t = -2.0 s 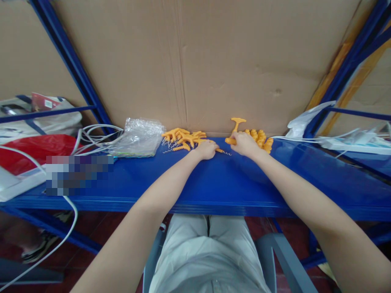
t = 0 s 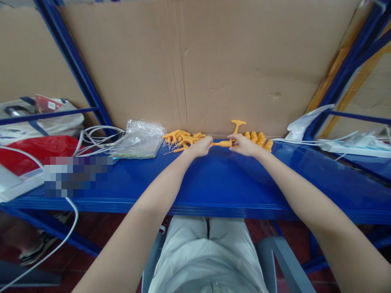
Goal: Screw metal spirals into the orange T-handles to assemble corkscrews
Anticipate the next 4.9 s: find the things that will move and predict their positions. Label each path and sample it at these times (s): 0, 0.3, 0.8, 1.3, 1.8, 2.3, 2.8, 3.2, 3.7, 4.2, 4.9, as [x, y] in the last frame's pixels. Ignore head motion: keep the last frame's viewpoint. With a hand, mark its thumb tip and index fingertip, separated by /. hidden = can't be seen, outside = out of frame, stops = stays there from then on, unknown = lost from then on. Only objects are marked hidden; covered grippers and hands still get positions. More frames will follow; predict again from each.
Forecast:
orange T-handle corkscrew: [214, 144] [214, 143] [215, 143] [215, 144] [215, 143] [215, 143] [216, 143] [216, 143] [216, 144] [219, 143] [236, 124]
orange plastic corkscrew sleeve: [226, 144] [225, 143] [226, 143] [226, 145] [226, 143] [226, 142] [226, 143] [227, 143] [225, 146] [225, 148] [233, 139]
left hand: [210, 145]/[211, 146] [209, 145]/[211, 146] [210, 145]/[212, 146] [210, 145]/[212, 146] [211, 144]/[212, 145] [211, 144]/[212, 145] [211, 144]/[213, 145] [212, 144]/[214, 144] [211, 144]/[213, 145] [213, 143]/[219, 143] [207, 142]/[214, 137]
right hand: [230, 148]/[224, 138] [229, 143]/[226, 140] [229, 147]/[227, 141] [225, 141]/[228, 147] [224, 140]/[230, 149] [226, 145]/[227, 140] [225, 139]/[226, 145] [224, 139]/[228, 148] [223, 143]/[223, 140] [221, 152]/[215, 149] [234, 135]/[228, 131]

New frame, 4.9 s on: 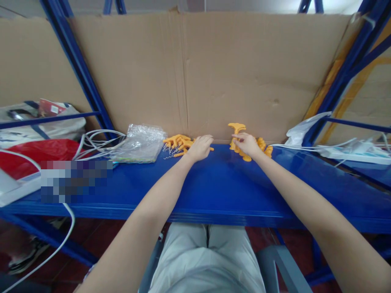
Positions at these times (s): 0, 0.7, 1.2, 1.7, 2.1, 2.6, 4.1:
orange plastic corkscrew sleeve: hidden hidden hidden hidden hidden [230, 154] [217, 157]
left hand: [207, 146]/[214, 142] [207, 148]/[213, 148] [207, 149]/[213, 148] [206, 150]/[212, 149] [204, 152]/[209, 149] [204, 152]/[207, 152] [203, 138]/[198, 129]
right hand: [234, 140]/[228, 136] [223, 135]/[221, 133] [227, 139]/[224, 137] [228, 136]/[227, 139] [235, 147]/[233, 147] [230, 155]/[225, 155] [216, 160]/[216, 156]

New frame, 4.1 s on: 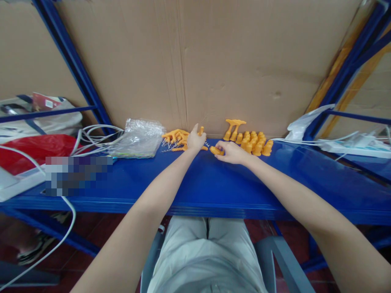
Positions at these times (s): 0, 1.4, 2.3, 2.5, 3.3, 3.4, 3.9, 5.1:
orange T-handle corkscrew: [202, 136] [200, 136] [210, 139] [209, 138] [213, 144] stops
orange plastic corkscrew sleeve: [216, 151] [214, 150] [220, 149] [221, 147] [228, 147] [229, 146] [226, 142] [225, 141]
left hand: [203, 133]/[197, 124] [199, 132]/[195, 127] [208, 136]/[207, 133] [206, 135]/[207, 133] [209, 145]/[211, 143] [208, 145]/[211, 143] [207, 144]/[209, 142] [206, 144]/[208, 140]
right hand: [216, 155]/[215, 151] [211, 153]/[215, 150] [217, 149]/[220, 150] [217, 148]/[220, 148] [223, 141]/[223, 139] [224, 141]/[225, 139] [225, 141]/[229, 141] [227, 137]/[226, 144]

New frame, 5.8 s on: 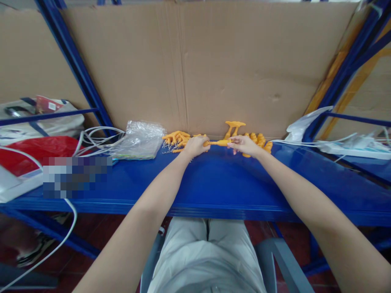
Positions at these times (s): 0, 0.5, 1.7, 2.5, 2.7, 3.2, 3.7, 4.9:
orange T-handle corkscrew: [211, 143] [211, 143] [212, 145] [230, 126] [227, 124] [222, 126] hidden [226, 126]
right hand: [224, 145]/[224, 143] [224, 144]/[225, 140] [219, 145]/[217, 145] [226, 135]/[222, 134] [221, 134]/[219, 132] [220, 135]/[215, 131] unknown

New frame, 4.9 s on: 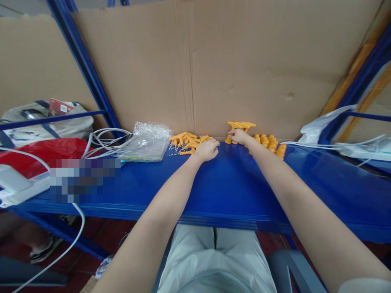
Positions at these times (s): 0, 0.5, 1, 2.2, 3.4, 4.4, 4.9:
orange T-handle corkscrew: hidden hidden [211, 150] [216, 155] [220, 151] [220, 147] [219, 146]
orange plastic corkscrew sleeve: hidden hidden [254, 144] [241, 150] [234, 150] [233, 146] [232, 145]
left hand: [214, 148]/[219, 148] [212, 151]/[213, 153] [211, 151]/[211, 152] [212, 154]/[214, 154] [217, 155]/[217, 151] [215, 149]/[216, 144] [215, 148]/[216, 143]

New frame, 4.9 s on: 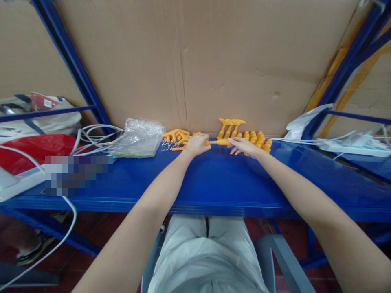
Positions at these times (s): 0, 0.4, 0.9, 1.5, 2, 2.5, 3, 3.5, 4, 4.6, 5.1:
orange T-handle corkscrew: [211, 142] [211, 143] [211, 142] [212, 144] [218, 137] [225, 132] [224, 132] [225, 132] [222, 128] [216, 124] [215, 124]
orange plastic corkscrew sleeve: [223, 142] [223, 142] [223, 142] [224, 145] [225, 144] [230, 141] [230, 142] [230, 142] [223, 142] [213, 136] [213, 137]
left hand: [207, 144]/[208, 140] [207, 144]/[208, 140] [207, 144]/[207, 140] [207, 145]/[208, 140] [211, 142]/[214, 131] [200, 147]/[201, 143] [200, 147]/[201, 147] stops
right hand: [226, 139]/[224, 142] [227, 144]/[223, 138] [226, 143]/[223, 141] [222, 143]/[219, 137] [223, 147]/[218, 146] [229, 144]/[224, 141] [228, 145]/[223, 143] [228, 144]/[224, 143] [222, 137]/[217, 135] [213, 132]/[209, 130] [212, 134]/[209, 129]

